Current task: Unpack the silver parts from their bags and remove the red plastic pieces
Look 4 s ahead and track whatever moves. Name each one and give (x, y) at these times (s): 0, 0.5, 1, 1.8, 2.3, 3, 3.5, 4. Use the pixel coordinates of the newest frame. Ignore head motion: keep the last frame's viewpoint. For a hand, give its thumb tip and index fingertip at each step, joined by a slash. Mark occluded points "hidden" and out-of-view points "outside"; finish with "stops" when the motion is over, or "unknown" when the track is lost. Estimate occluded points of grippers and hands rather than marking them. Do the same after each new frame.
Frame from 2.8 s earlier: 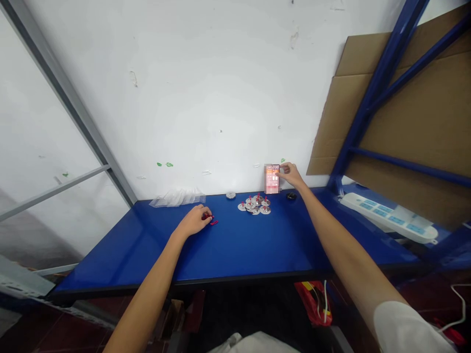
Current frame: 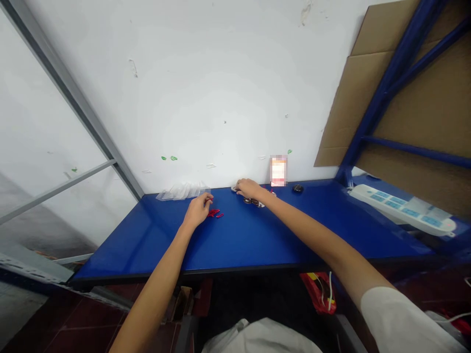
round silver disc: (235, 187) (243, 181) (246, 192) (249, 195) (249, 194) (250, 196) (249, 192) (247, 193)
small red plastic piece: (212, 199) (219, 196) (232, 183) (244, 196) (244, 194) (245, 197) (247, 194) (244, 193)
left hand: (209, 200)/(213, 198) (219, 196)/(221, 196) (236, 181)/(235, 183) (246, 197)/(248, 195) (242, 194)/(247, 195) (245, 199)/(245, 198) (248, 196)/(247, 195) (247, 194)/(244, 193)
right hand: (238, 191)/(235, 190) (244, 180)/(244, 182) (252, 191)/(247, 192) (251, 194)/(244, 194) (251, 195)/(245, 194) (251, 197)/(243, 197) (249, 194)/(243, 189) (247, 194)/(246, 192)

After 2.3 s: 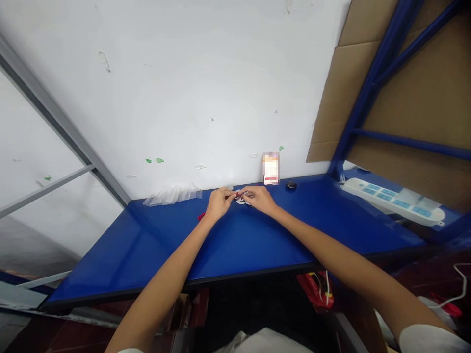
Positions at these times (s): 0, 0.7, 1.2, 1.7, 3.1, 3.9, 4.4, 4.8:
round silver disc: (241, 195) (242, 197) (241, 194) (238, 194) (255, 190) hidden hidden hidden
small red plastic piece: (237, 195) (238, 198) (240, 196) (236, 194) (253, 188) hidden hidden hidden
left hand: (235, 195)/(240, 196) (238, 200)/(238, 199) (241, 197)/(240, 196) (239, 196)/(237, 194) (224, 191)/(227, 190) (213, 218)/(212, 214) (215, 205)/(217, 204) (219, 196)/(219, 197)
right hand: (243, 196)/(237, 195) (243, 198)/(235, 198) (241, 195)/(236, 190) (239, 196)/(238, 194) (253, 186)/(254, 189) (246, 193)/(246, 197) (243, 189)/(239, 190) (231, 192)/(229, 192)

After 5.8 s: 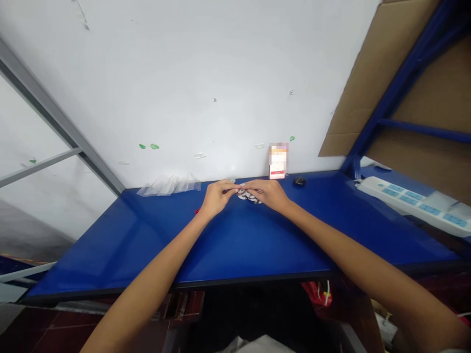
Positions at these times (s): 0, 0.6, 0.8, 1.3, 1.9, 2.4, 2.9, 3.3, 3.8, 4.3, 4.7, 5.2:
round silver disc: (242, 187) (245, 189) (246, 188) (245, 189) (244, 190) (244, 189) (242, 188) (241, 187) (242, 187) (243, 190) (253, 183) (258, 180)
small red plastic piece: (238, 189) (241, 190) (241, 189) (240, 190) (240, 190) (240, 190) (240, 190) (239, 188) (241, 189) (240, 191) (252, 182) (260, 177)
left hand: (238, 189)/(242, 187) (241, 190)/(243, 191) (241, 191)/(242, 189) (242, 193)/(241, 188) (239, 191)/(240, 190) (241, 191)/(241, 191) (243, 191)/(241, 189) (242, 188)/(240, 187) (242, 190)/(242, 189) (243, 192)/(239, 191) (238, 186)/(238, 188) (218, 183)/(221, 181)
right hand: (248, 190)/(241, 188) (245, 190)/(240, 187) (247, 189)/(242, 185) (246, 191)/(240, 190) (246, 192)/(240, 191) (246, 191)/(240, 194) (242, 190)/(242, 184) (244, 189)/(240, 185) (244, 191)/(240, 187) (245, 192)/(241, 191) (256, 182)/(251, 183) (263, 174)/(264, 176)

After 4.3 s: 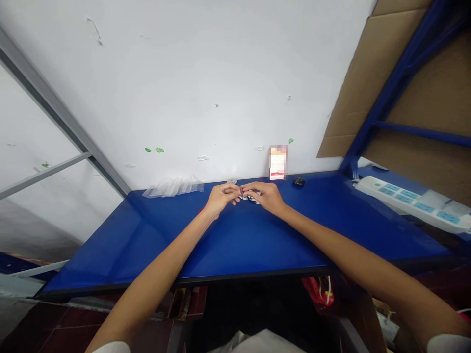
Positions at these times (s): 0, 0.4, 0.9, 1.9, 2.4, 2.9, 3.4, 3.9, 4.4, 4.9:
round silver disc: (244, 190) (254, 184) (258, 180) hidden hidden hidden hidden hidden hidden hidden
small red plastic piece: (241, 191) (252, 183) (260, 178) hidden hidden hidden hidden hidden hidden hidden
small red plastic piece: hidden hidden hidden hidden hidden hidden (208, 199) (219, 196) stops
left hand: (244, 192)/(240, 191) (239, 187)/(239, 189) (220, 184)/(223, 183) (213, 205)/(213, 204) (211, 205)/(209, 203) (207, 209)/(207, 207) (209, 200)/(207, 198) (218, 196)/(221, 196) stops
right hand: (246, 193)/(242, 192) (256, 182)/(251, 183) (262, 175)/(264, 177) (262, 183)/(255, 184) (259, 184)/(250, 185) (258, 185)/(250, 186) (254, 189)/(247, 191) (239, 184)/(235, 184) stops

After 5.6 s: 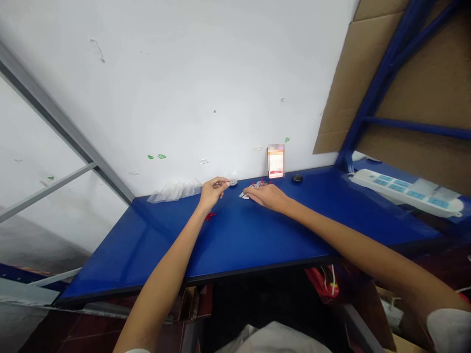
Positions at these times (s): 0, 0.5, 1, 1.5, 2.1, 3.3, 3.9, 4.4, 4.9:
round silver disc: (246, 192) (242, 191) (242, 190) (245, 192) (247, 192) (248, 192) (261, 185) hidden hidden
small red plastic piece: (227, 182) (236, 189) (235, 185) (241, 192) (242, 193) (245, 192) hidden hidden hidden
left hand: (231, 183)/(230, 183) (239, 187)/(237, 188) (239, 187)/(236, 186) (240, 193)/(242, 192) (241, 195)/(241, 196) (246, 193)/(245, 191) (220, 195)/(217, 198) (207, 211)/(203, 210) (206, 212)/(206, 210)
right hand: (249, 194)/(244, 194) (247, 195)/(243, 193) (247, 194)/(243, 192) (246, 195)/(242, 194) (246, 195)/(241, 192) (249, 189)/(246, 191) (264, 181)/(261, 182) (260, 182)/(258, 183) (254, 184)/(251, 185)

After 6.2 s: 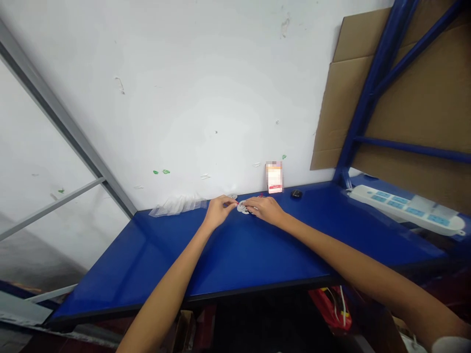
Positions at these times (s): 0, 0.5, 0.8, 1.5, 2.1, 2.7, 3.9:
round silver disc: (242, 207) (245, 208) (246, 208) (246, 208) (246, 208) (243, 205) (250, 213)
small red plastic piece: (235, 203) (241, 208) (243, 207) (241, 207) (241, 209) (241, 205) (250, 207)
left hand: (236, 203)/(238, 203) (239, 209)/(241, 210) (241, 208)/(243, 210) (241, 209)/(241, 207) (243, 209)/(242, 209) (242, 204)/(240, 204) (227, 192)/(233, 201)

